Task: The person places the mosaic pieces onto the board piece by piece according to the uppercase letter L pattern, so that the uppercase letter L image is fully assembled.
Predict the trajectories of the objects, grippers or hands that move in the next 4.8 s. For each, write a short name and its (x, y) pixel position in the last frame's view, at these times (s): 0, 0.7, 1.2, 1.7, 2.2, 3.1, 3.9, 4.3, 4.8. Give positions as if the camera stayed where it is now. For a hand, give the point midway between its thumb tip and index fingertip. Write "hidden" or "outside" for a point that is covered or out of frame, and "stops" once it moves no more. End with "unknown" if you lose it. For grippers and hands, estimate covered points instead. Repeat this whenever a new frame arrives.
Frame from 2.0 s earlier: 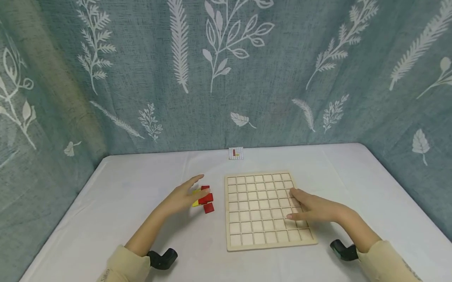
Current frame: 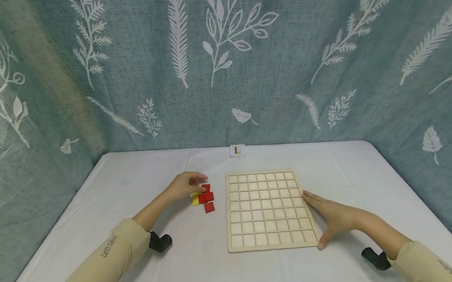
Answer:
red square mosaic tile: (206, 188) (206, 187) (208, 184) (210, 182) (221, 182) (245, 180) (253, 184) stops
left hand: (198, 183) (198, 187) (201, 184) (202, 183) (214, 183) (238, 179) (246, 184) stops

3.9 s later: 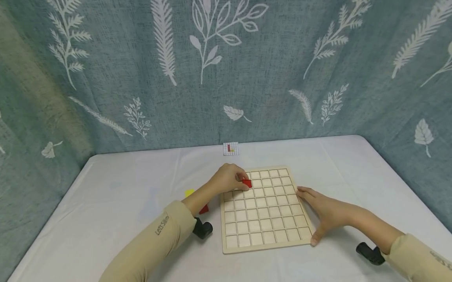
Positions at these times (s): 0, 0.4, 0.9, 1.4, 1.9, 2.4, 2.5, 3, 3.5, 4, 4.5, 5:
left hand: (239, 183) (240, 184) (240, 185) (243, 183) (230, 192) (198, 191) (194, 190) (192, 192) (195, 193) (199, 194) stops

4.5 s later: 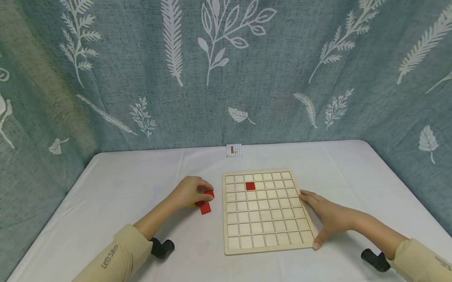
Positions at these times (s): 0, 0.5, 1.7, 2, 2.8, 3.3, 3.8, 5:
red square mosaic tile: (209, 193) (209, 194) (213, 188) (216, 188) (238, 191) (251, 193) stops
left hand: (205, 193) (203, 193) (206, 189) (209, 188) (232, 191) (245, 193) stops

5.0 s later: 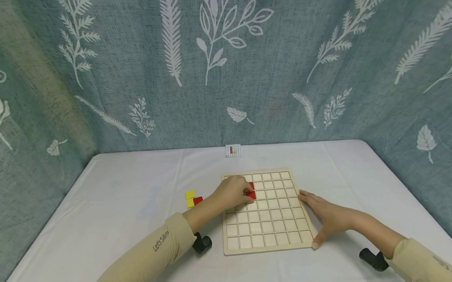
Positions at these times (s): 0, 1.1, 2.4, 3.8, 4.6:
left hand: (245, 196) (250, 200) (197, 200) (201, 208) (203, 208)

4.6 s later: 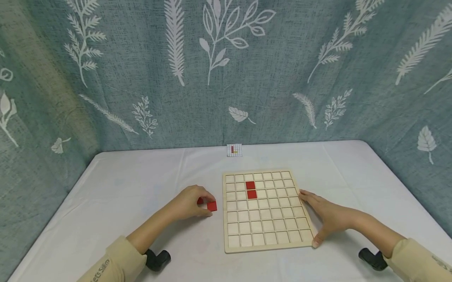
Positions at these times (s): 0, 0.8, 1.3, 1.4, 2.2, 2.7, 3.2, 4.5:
red square mosaic tile: (212, 206) (212, 207) (213, 205) (212, 205) (218, 202) (230, 199) (241, 198) (254, 203)
left hand: (205, 206) (205, 206) (206, 205) (205, 204) (211, 202) (224, 199) (235, 197) (246, 203)

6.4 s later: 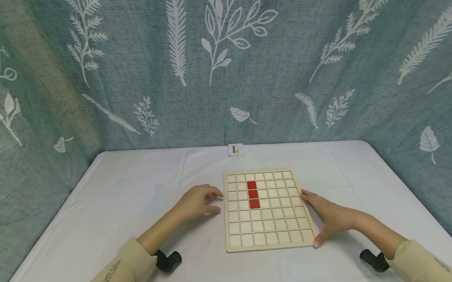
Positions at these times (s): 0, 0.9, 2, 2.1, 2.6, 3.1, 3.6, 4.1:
red square mosaic tile: hidden (199, 199) (204, 202) (205, 202) (205, 202) (205, 204) (209, 201) (228, 201)
left hand: (213, 202) (198, 198) (202, 201) (202, 201) (200, 202) (201, 203) (205, 200) (223, 201)

